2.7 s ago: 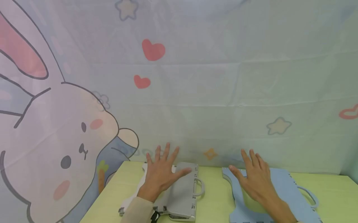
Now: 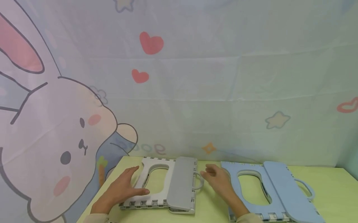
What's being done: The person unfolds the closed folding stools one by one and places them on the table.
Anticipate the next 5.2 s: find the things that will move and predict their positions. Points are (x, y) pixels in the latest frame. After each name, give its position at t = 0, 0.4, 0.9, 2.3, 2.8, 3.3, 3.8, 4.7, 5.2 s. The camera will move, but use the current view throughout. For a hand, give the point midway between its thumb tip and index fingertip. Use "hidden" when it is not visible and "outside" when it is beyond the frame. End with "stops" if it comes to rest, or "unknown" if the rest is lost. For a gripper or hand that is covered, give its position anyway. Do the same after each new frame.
grey and white folding stool: (167, 184) (167, 184) (167, 184) (168, 179) (170, 174) (171, 171) (173, 170) (172, 167) (173, 166)
left hand: (145, 173) (141, 182) (141, 188) (142, 189) (146, 188) (148, 188) (149, 188) (152, 189) (153, 189)
right hand: (201, 165) (198, 170) (199, 173) (200, 164) (199, 154) (199, 149) (198, 145) (195, 139) (194, 136)

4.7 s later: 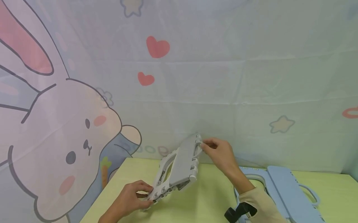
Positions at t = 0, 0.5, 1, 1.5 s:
right hand: (199, 142) (197, 138) (195, 135) (193, 132)

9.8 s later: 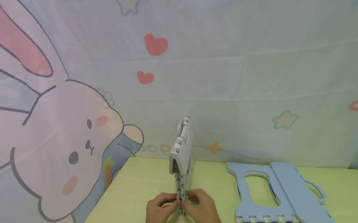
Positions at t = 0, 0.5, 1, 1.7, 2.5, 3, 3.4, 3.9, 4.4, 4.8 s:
left hand: (179, 191) (179, 191) (180, 192) (179, 192) (176, 191) (173, 191) (171, 190) (170, 190) (168, 190) (167, 189)
right hand: (181, 192) (181, 191) (182, 193) (185, 192) (187, 192) (188, 192) (190, 192) stops

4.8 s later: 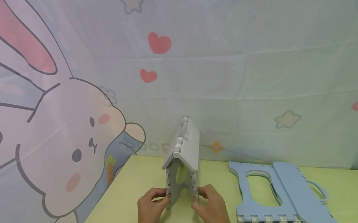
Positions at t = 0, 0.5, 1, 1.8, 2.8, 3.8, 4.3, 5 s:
left hand: (168, 188) (167, 188) (166, 187) (164, 186) (162, 186) stops

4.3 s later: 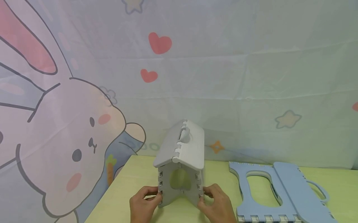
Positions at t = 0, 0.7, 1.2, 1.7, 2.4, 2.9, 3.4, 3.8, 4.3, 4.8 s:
left hand: (160, 186) (159, 186) (159, 186) (159, 186) (158, 186) (158, 186) (159, 187) (158, 187) (154, 169) (152, 157)
right hand: (199, 190) (199, 190) (200, 190) (200, 190) (201, 191) (201, 191) (201, 192) (200, 190) (202, 172) (202, 159)

